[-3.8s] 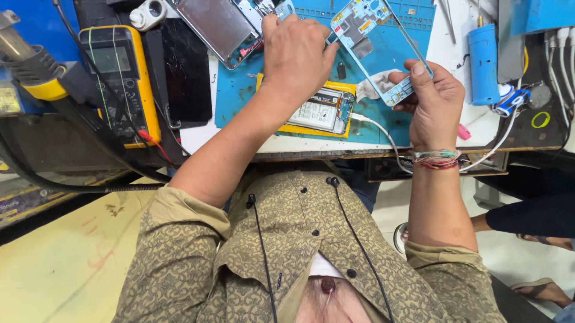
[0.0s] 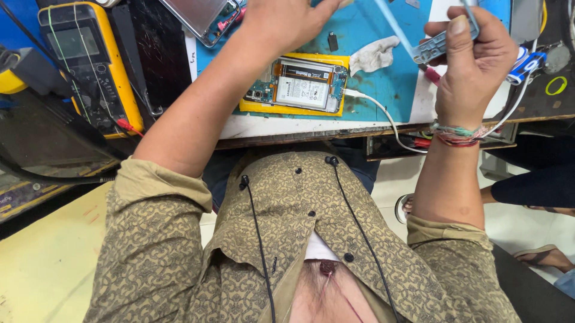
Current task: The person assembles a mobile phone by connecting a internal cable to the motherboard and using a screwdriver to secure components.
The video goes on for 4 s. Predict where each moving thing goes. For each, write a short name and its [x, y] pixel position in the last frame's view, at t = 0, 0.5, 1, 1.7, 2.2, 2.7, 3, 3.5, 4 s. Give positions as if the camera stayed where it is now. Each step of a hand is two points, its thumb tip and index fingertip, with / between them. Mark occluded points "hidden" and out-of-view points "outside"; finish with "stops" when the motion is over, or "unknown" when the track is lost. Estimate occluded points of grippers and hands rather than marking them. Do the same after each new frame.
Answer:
light blue phone midframe: [422, 18] [433, 20] [326, 47] [285, 86] [286, 86] [297, 83] [292, 79] [285, 107] [282, 98]
opened smartphone with exposed battery: [296, 84] [296, 84] [296, 84] [287, 87] [290, 87] [295, 85] [292, 82] [289, 108] [284, 100]
right hand: [460, 21]/[452, 14] [467, 31]/[460, 22] [362, 76]/[363, 60] [313, 119]/[308, 75] [314, 119]/[310, 72] [284, 123]/[279, 94] [278, 119]/[272, 97] [298, 131]/[286, 96] [301, 108]/[295, 86]

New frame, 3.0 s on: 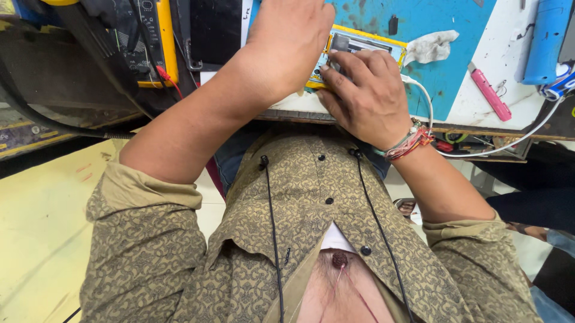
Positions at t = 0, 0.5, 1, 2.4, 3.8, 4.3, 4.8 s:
light blue phone midframe: [346, 56] [332, 84] [337, 72] [346, 71] [398, 28] outside [446, 24]
opened smartphone with exposed battery: [343, 59] [334, 85] [337, 75] [345, 73] [400, 50] [419, 36] [407, 28]
left hand: [309, 45]/[314, 20] [312, 114]/[303, 50] [316, 83]/[333, 63] [329, 80]/[339, 65] [366, 53]/[386, 5] [393, 52]/[408, 22] [390, 40]/[401, 16]
right hand: [322, 94]/[324, 69] [338, 112]/[338, 72] [352, 87]/[356, 61] [360, 79]/[366, 74] [419, 62]/[435, 40] [443, 47]/[466, 17] [432, 63]/[436, 41]

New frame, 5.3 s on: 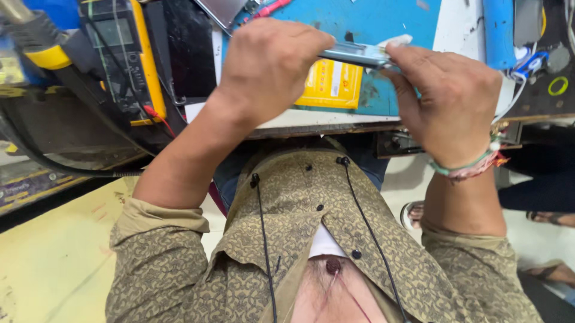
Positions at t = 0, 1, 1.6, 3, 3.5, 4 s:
light blue phone midframe: [352, 54] [322, 104] [323, 94] [326, 74] [318, 80] [308, 72]
opened smartphone with exposed battery: [352, 57] [322, 107] [323, 96] [326, 76] [318, 82] [308, 74]
white charging cable: [508, 108] [445, 111] [447, 105] [490, 120] [502, 109] [476, 88]
left hand: [308, 53]/[324, 45] [317, 121]/[327, 100] [314, 114]/[321, 101] [314, 82]/[321, 60] [324, 91]/[332, 67] [313, 81]/[314, 59]
right hand: [383, 76]/[390, 48] [342, 115]/[346, 100] [342, 114]/[354, 82] [345, 85]/[341, 72] [367, 89]/[366, 70] outside

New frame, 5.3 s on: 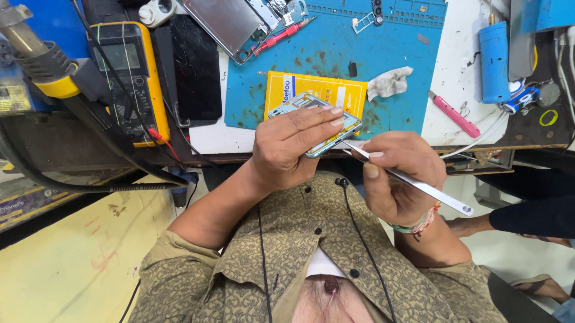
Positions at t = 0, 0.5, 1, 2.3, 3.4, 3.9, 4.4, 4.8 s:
light blue phone midframe: [314, 121] [309, 118] [317, 118] [311, 116] [320, 121] [321, 122] [303, 106] [310, 114]
opened smartphone with exposed battery: [314, 121] [309, 118] [317, 118] [311, 116] [320, 121] [321, 122] [303, 106] [310, 114]
metal tweezers: [409, 179] [408, 163] [404, 141] [399, 179] [403, 150] [411, 164] [349, 188] [417, 174]
right hand: [367, 158]/[378, 154] [365, 148]/[371, 144] [372, 146]/[374, 141] [358, 158]/[367, 154] [375, 155]/[375, 148] [390, 168]/[391, 156] [345, 179]/[333, 171] [383, 167]/[398, 153]

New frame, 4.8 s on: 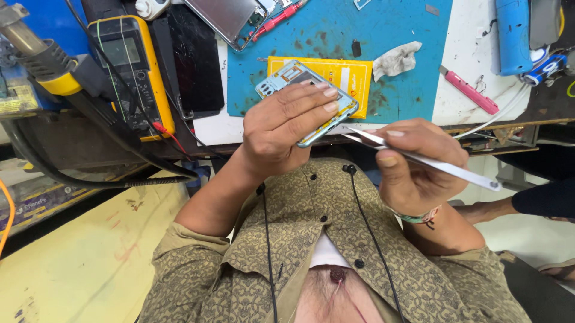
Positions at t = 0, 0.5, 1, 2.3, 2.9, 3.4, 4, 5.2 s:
light blue phone midframe: [305, 99] [312, 101] [313, 96] [313, 98] [305, 89] [319, 97] [313, 115] [295, 92]
opened smartphone with exposed battery: [305, 99] [312, 101] [313, 96] [313, 98] [305, 89] [318, 97] [314, 115] [297, 92]
metal tweezers: [420, 158] [402, 171] [411, 134] [399, 182] [398, 158] [401, 133] [459, 168] outside
left hand: [316, 118]/[334, 102] [320, 116]/[333, 104] [322, 115]/[338, 106] [327, 118]/[336, 108] [323, 114]/[335, 100] [330, 118]/[338, 108] [328, 142]/[341, 128] [338, 111]/[341, 80]
right hand: [384, 152]/[400, 136] [359, 154]/[374, 141] [369, 135]/[370, 129] [358, 155]/[370, 149] [355, 141]/[363, 133] [375, 136]/[373, 130] [441, 158]/[444, 139] [369, 166]/[378, 169]

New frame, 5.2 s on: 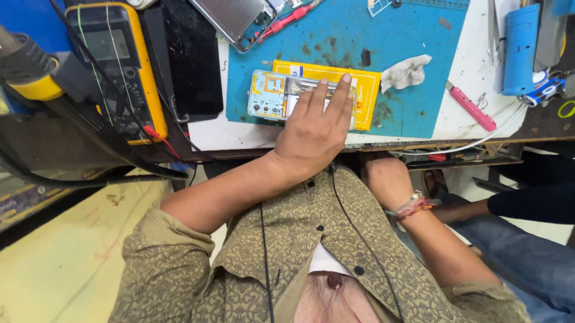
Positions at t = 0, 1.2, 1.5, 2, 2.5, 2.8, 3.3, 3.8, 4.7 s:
light blue phone midframe: [296, 99] [306, 97] [306, 97] [306, 97] [306, 97] [301, 99] [307, 102] stops
opened smartphone with exposed battery: [298, 99] [308, 98] [308, 98] [308, 98] [308, 98] [304, 99] [313, 104] stops
white charging cable: [454, 150] [414, 153] [404, 146] [401, 109] [468, 159] [483, 165] [482, 167] [486, 168] [486, 171]
black and orange flat box: hidden hidden hidden outside [449, 22] stops
left hand: [338, 120]/[344, 88] [342, 189]/[352, 175] [326, 190]/[345, 166] [303, 151]/[309, 137] [343, 148]/[351, 105] [329, 139]/[330, 92] [325, 135]/[331, 77] [325, 136]/[329, 89] [323, 138]/[324, 99]

